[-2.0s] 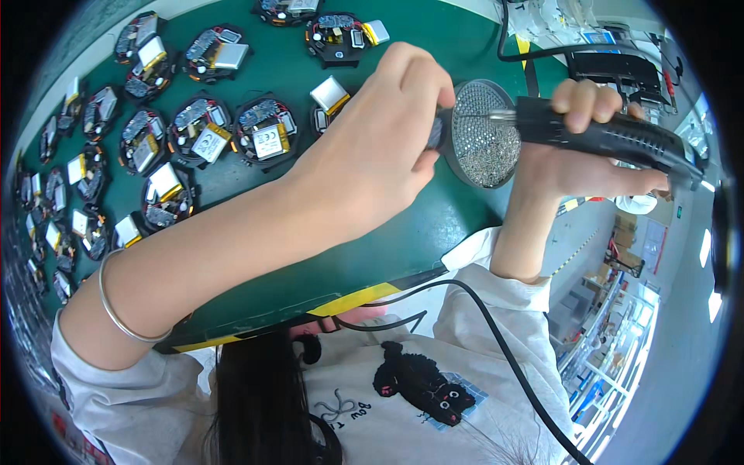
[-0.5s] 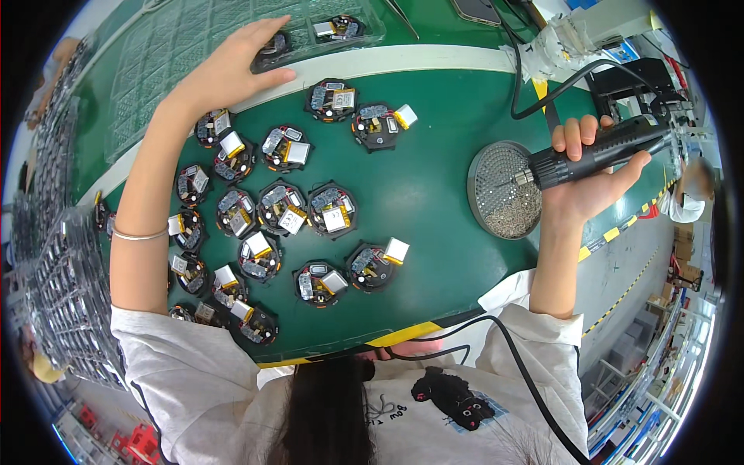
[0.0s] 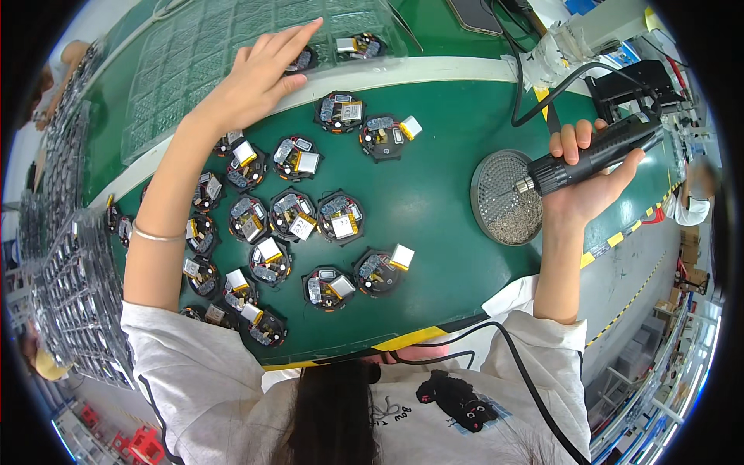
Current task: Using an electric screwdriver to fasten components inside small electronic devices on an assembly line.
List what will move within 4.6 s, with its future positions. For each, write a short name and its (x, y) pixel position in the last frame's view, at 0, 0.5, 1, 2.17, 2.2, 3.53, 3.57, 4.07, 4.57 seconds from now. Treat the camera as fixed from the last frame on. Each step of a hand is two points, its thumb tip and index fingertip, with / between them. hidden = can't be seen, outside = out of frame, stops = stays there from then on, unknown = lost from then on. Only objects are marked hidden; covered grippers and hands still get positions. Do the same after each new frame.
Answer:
black electric screwdriver: (591, 155) (588, 152) (602, 172) (562, 208) (562, 209) (580, 199) (578, 199) (577, 203) (560, 234)
round black device with battery: (381, 137) (381, 137) (428, 203) (433, 225) (433, 225) (443, 228) stops
round black device with battery: (339, 112) (339, 112) (377, 168) (390, 191) stops
left hand: (296, 77)/(320, 25) (321, 96)/(347, 52) (411, 245)/(444, 209) (413, 262)/(438, 224) (413, 262)/(438, 224) (420, 265)/(442, 225) stops
right hand: (643, 159)/(599, 125) (642, 155)/(597, 123) (661, 208)/(621, 136) (632, 286)/(592, 158) (631, 289)/(593, 160) (646, 299)/(616, 150) (645, 299)/(614, 150) (641, 312)/(612, 158) (614, 344)/(595, 185)

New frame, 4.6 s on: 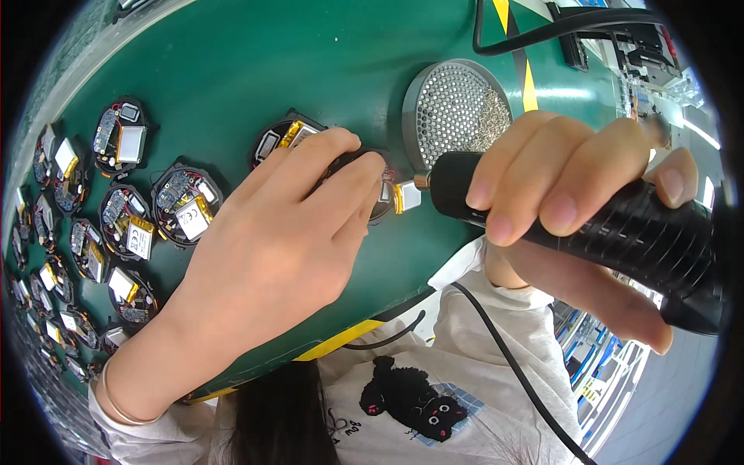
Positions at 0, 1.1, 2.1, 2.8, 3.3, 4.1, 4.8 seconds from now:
black electric screwdriver: (575, 215) (601, 165) (584, 165) (566, 211) (577, 207) (573, 194) (573, 187)
round black device with battery: (360, 186) (361, 180) (366, 171) (365, 175) (369, 168) (370, 170) (376, 176)
left hand: (330, 239)/(359, 179) (321, 222)/(370, 187) (342, 220)/(344, 183) (348, 217)/(367, 174) (351, 208)/(369, 165) (366, 205)/(368, 195) (352, 206)/(372, 155)
right hand: (624, 370)/(695, 187) (662, 305)/(689, 163) (648, 311)/(689, 155) (626, 363)/(691, 191) (631, 351)/(699, 182) (668, 306)/(679, 187) (639, 341)/(680, 173)

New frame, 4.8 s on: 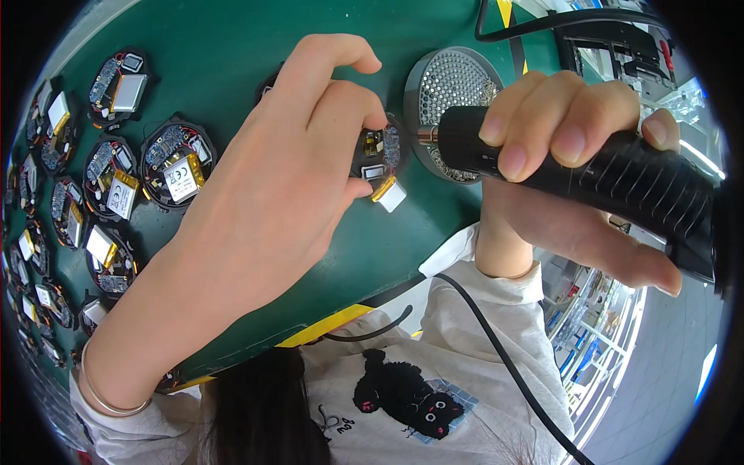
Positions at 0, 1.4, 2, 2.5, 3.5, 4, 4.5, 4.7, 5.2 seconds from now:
black electric screwdriver: (572, 163) (564, 135) (601, 117) (586, 113) (560, 187) (548, 199) (553, 200) (548, 231) (569, 153)
round black device with battery: (372, 151) (362, 147) (347, 51) stops
round black device with battery: (282, 99) hidden hidden (349, 151) (351, 149) (351, 148) (352, 149) (354, 152) (359, 146)
left hand: (344, 183)/(371, 127) (337, 177)/(365, 119) (293, 157)/(318, 67) (339, 208)/(359, 147) (324, 218)/(355, 153) (326, 214)/(354, 152) (329, 209)/(357, 153) (330, 208)/(355, 155) (354, 199)/(373, 159)

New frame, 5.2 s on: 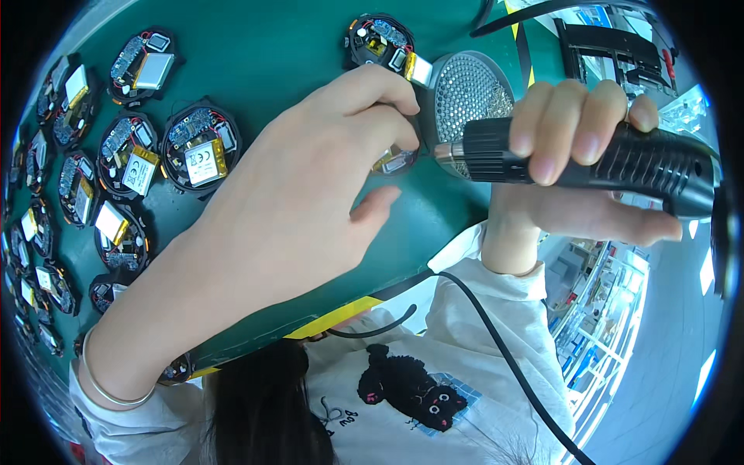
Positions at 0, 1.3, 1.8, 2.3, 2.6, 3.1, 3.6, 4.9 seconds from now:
black electric screwdriver: (581, 157) (579, 178) (582, 165) (584, 154) (576, 154) (581, 163) (574, 175) (587, 141)
round black device with battery: (385, 142) (391, 146) (390, 146) (383, 143) (390, 144) (390, 144) (390, 144) (403, 127)
left hand: (376, 193)/(398, 155) (376, 189)/(424, 115) (372, 192)/(394, 156) (364, 186)/(387, 136) (378, 177)/(413, 134) (390, 165)/(387, 148) (396, 190)/(404, 163) (377, 169)/(405, 133)
right hand: (655, 280)/(667, 149) (638, 338)/(677, 159) unknown

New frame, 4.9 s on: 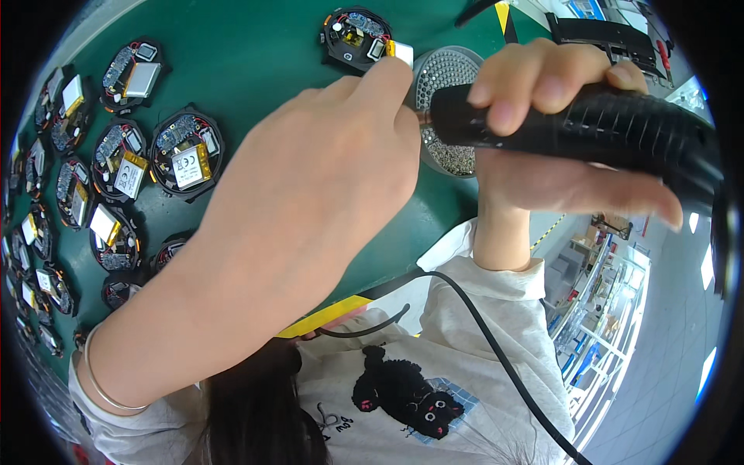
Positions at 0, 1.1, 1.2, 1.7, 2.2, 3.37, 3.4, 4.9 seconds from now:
black electric screwdriver: (572, 126) (596, 131) (588, 130) (551, 136) (550, 138) (572, 126) (572, 126) (560, 209)
round black device with battery: (381, 122) (362, 34) stops
round black device with battery: (186, 152) (302, 105) (295, 110) stops
left hand: (356, 166)/(381, 128) (354, 208)/(389, 154) (354, 212)/(390, 159) (343, 210)/(365, 149) (334, 219)/(353, 157) unknown
right hand: (652, 248)/(637, 76) (674, 238)/(668, 101) (669, 235)/(661, 88) (647, 264)/(640, 88) (650, 275)/(645, 89) (657, 294)/(665, 103) (658, 294)/(667, 103) (636, 354)/(674, 170)

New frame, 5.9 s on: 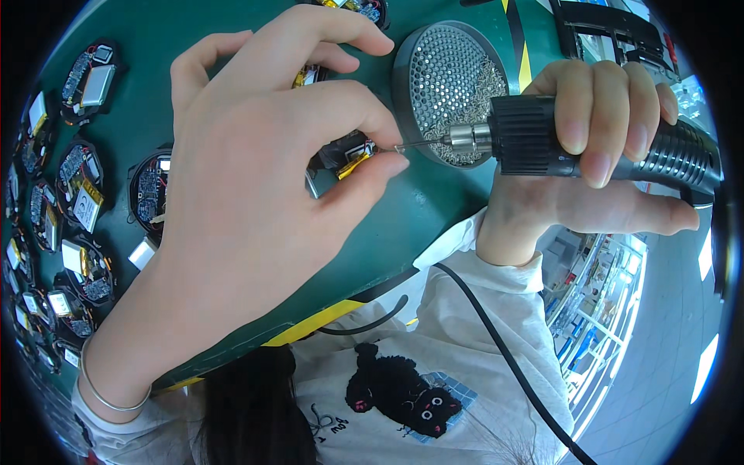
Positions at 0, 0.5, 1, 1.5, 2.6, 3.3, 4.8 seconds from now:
black electric screwdriver: (593, 139) (589, 148) (588, 149) (584, 153) hidden (573, 115) (589, 139)
round black device with battery: (346, 137) (346, 137) (346, 137) (346, 137) (356, 139) (367, 138) (361, 135)
left hand: (346, 155)/(355, 145) (330, 156)/(345, 146) (329, 155)/(341, 148) (332, 159)/(359, 144) (314, 174)/(314, 161) (321, 171)/(330, 164) (338, 165)/(346, 149)
right hand: (692, 233)/(668, 138) (694, 250)/(673, 150) (694, 251)/(680, 143) (691, 258)/(675, 147) unknown

